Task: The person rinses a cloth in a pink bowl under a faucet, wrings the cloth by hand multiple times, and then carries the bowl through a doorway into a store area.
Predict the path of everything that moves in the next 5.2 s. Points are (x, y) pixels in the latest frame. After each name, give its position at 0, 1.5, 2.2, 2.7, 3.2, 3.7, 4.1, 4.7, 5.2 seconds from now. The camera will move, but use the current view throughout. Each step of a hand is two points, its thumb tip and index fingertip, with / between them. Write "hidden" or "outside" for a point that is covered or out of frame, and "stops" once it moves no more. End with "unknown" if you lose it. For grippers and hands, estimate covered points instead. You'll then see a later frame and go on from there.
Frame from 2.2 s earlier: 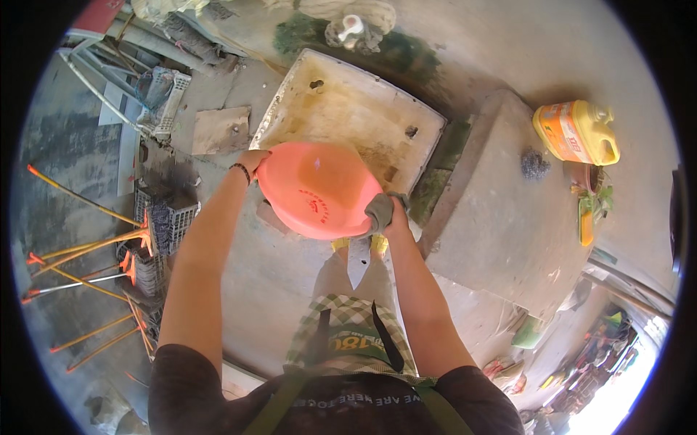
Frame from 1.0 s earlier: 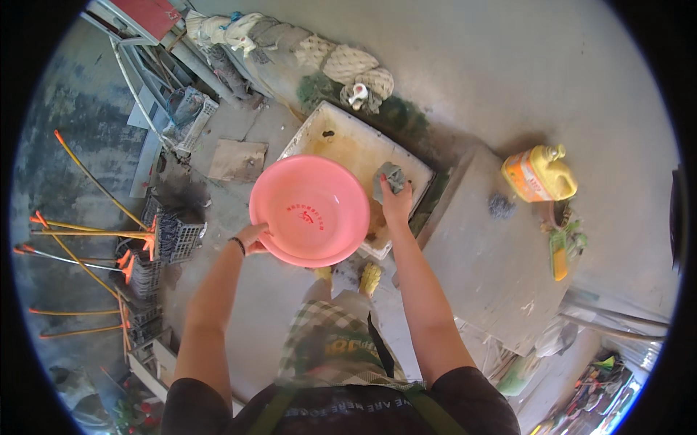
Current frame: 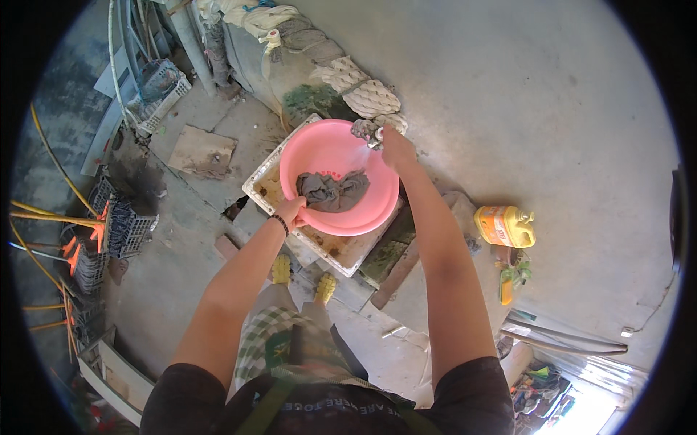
pink plastic bowl: (339, 177) (330, 183) (331, 184) (325, 185) (331, 190) (328, 218) (385, 254) (434, 284) (438, 284)
grey cloth: (332, 191) (332, 191) (332, 191) (332, 191) (332, 191) (332, 191) (332, 191) (332, 191) (394, 271)
left hand: (306, 202)/(304, 202) (299, 207)/(298, 203) (299, 208)/(299, 204) (292, 209)/(291, 204) (296, 212)/(296, 209) (282, 244)/(285, 234) (321, 275)/(326, 261) (393, 304)/(394, 293) (402, 298)/(398, 278)
right hand: (387, 143)/(388, 134) (398, 145)/(390, 131) (399, 145)/(391, 131) (391, 140)/(391, 135) (388, 141)/(396, 135) (380, 188)/(399, 176) (433, 287)/(450, 279) (465, 310)/(473, 303) (428, 294)/(434, 283)

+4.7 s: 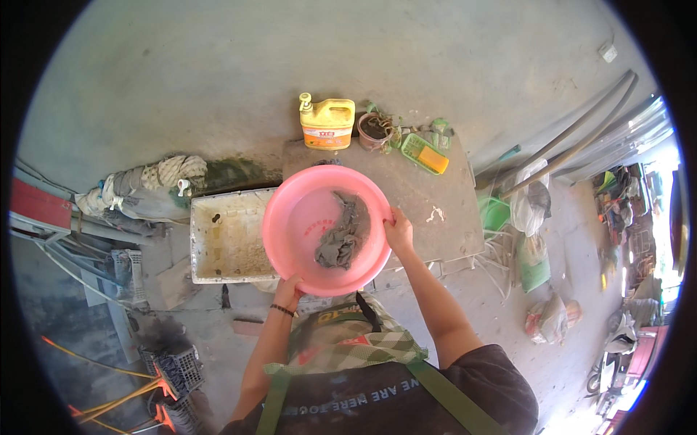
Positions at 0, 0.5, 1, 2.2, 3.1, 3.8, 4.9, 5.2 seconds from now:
grey cloth: (342, 234) (326, 242) (297, 229) (310, 222) (327, 223) (299, 215) (321, 225) (316, 230)
left hand: (300, 276)/(300, 266) (298, 266)/(283, 254) (295, 218)/(308, 218) (303, 225)/(315, 225) (302, 241)/(298, 237) (297, 213)/(312, 212) (319, 248)/(312, 232) (304, 223)/(312, 222)
right hand: (388, 221)/(391, 208) (344, 239)/(339, 226) (301, 236)/(303, 219) (311, 230)/(314, 211) (330, 237)/(327, 225) (300, 217)/(307, 212) (339, 233)/(337, 211) (313, 225)/(318, 212)

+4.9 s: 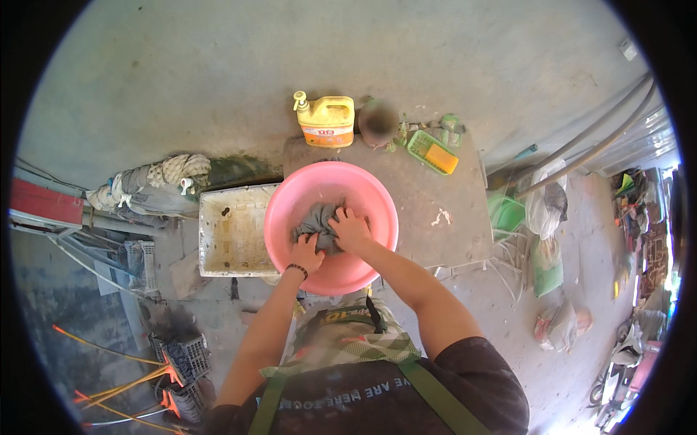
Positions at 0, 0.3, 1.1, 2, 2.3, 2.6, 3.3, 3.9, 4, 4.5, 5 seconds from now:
grey cloth: (321, 225) (315, 231) (323, 226) (307, 229) (328, 230) (329, 223) (320, 231) (328, 216) (331, 216) (320, 220) (345, 215)
left hand: (319, 249)/(313, 232) (304, 223)/(312, 222) (302, 234)/(299, 231) (299, 213)/(315, 212) (301, 220)/(299, 221) (304, 229)/(300, 223) (307, 202)/(316, 199) (323, 230)/(307, 224) (327, 228)/(309, 223) (305, 199)/(309, 200) (316, 209)/(311, 208)
right hand: (340, 234)/(338, 211) (311, 226)/(318, 213) (344, 217)/(344, 202) (303, 211)/(308, 211) (348, 207)/(351, 203) (342, 225)/(336, 210) (301, 216)/(298, 214) (354, 216)/(354, 199) (356, 217)/(356, 198) (296, 228)/(297, 208) (352, 191)/(355, 186)

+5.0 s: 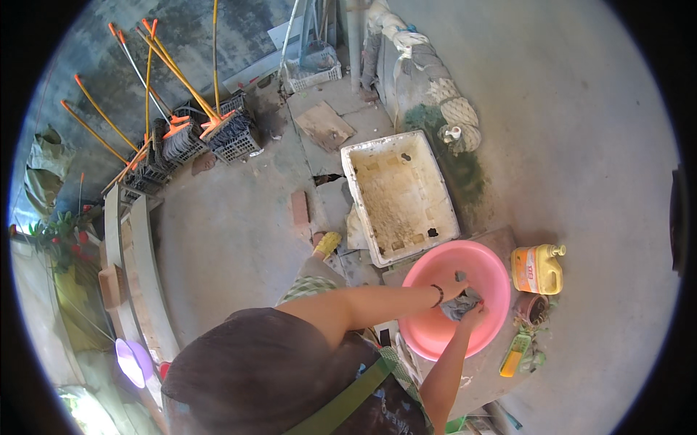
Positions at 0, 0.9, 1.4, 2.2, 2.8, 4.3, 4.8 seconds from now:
grey cloth: (460, 303) (461, 294) (454, 297) (458, 296) (462, 288) (453, 296) (454, 302)
left hand: (468, 282)/(464, 273) (468, 269)/(468, 273) (451, 281)/(444, 267) (468, 273)/(472, 279) (454, 287)/(454, 272) (437, 287)/(445, 274) (466, 281)/(460, 280)
right hand: (479, 301)/(481, 300) (479, 283)/(475, 281) (469, 307)/(481, 305) (474, 287)/(474, 281) (467, 311)/(469, 310) (452, 311)/(470, 300) (469, 302)/(474, 291)

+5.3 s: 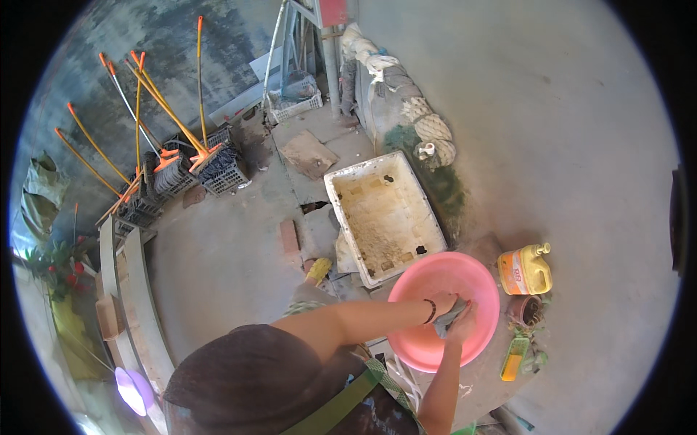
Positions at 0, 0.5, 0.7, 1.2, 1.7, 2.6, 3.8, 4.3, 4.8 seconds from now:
grey cloth: (450, 315) (437, 301) (434, 311) (445, 313) (433, 301) (445, 314) (431, 306) (439, 291) (440, 293)
left hand: (459, 294)/(458, 301) (434, 303)/(430, 283) (443, 295)/(433, 292) (452, 293)/(456, 302) (433, 300)/(426, 281) (450, 298)/(448, 294) (441, 289)/(440, 292) (417, 309)/(440, 295) (430, 296)/(426, 297)
right hand: (467, 304)/(468, 303) (433, 321)/(446, 306) (440, 311)/(448, 309) (464, 295)/(465, 295) (437, 324)/(449, 309) (463, 301)/(462, 304) (452, 306)/(451, 310) (431, 309)/(451, 303) (438, 315)/(451, 311)

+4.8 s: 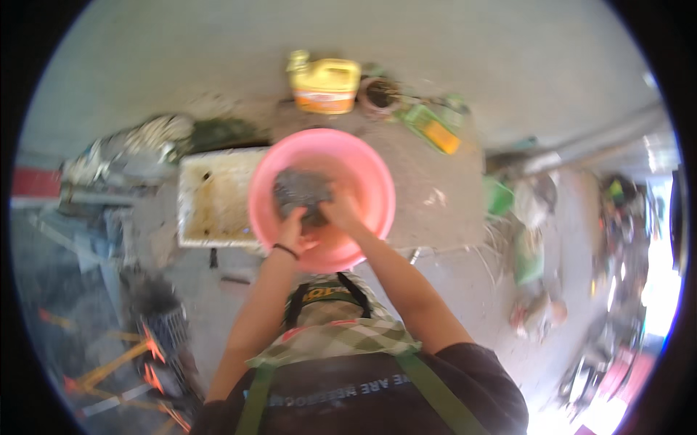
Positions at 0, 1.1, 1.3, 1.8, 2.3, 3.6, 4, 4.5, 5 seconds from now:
pink plastic bowl: (322, 200) (322, 200) (322, 200) (322, 200) (322, 200) (203, 229) (242, 202) (251, 187) (203, 211)
grey cloth: (302, 194) (309, 221) (300, 212) (306, 205) (305, 203) (152, 229) (166, 260) (177, 266) (183, 237)
left hand: (300, 206)/(304, 207) (300, 202)/(327, 211) (296, 207)/(315, 216) (321, 207)/(316, 199) (304, 223)/(290, 207) (165, 243)/(152, 240) (175, 268)/(169, 269) (183, 276)/(180, 278) (188, 247)/(175, 254)
right hand: (323, 205)/(327, 187) (306, 186)/(297, 188) (291, 182)/(287, 182) (297, 184)/(302, 176) (327, 187)/(336, 166) (257, 226)/(253, 227) (245, 188)/(249, 191) (248, 180)/(260, 160) (228, 204)/(230, 202)

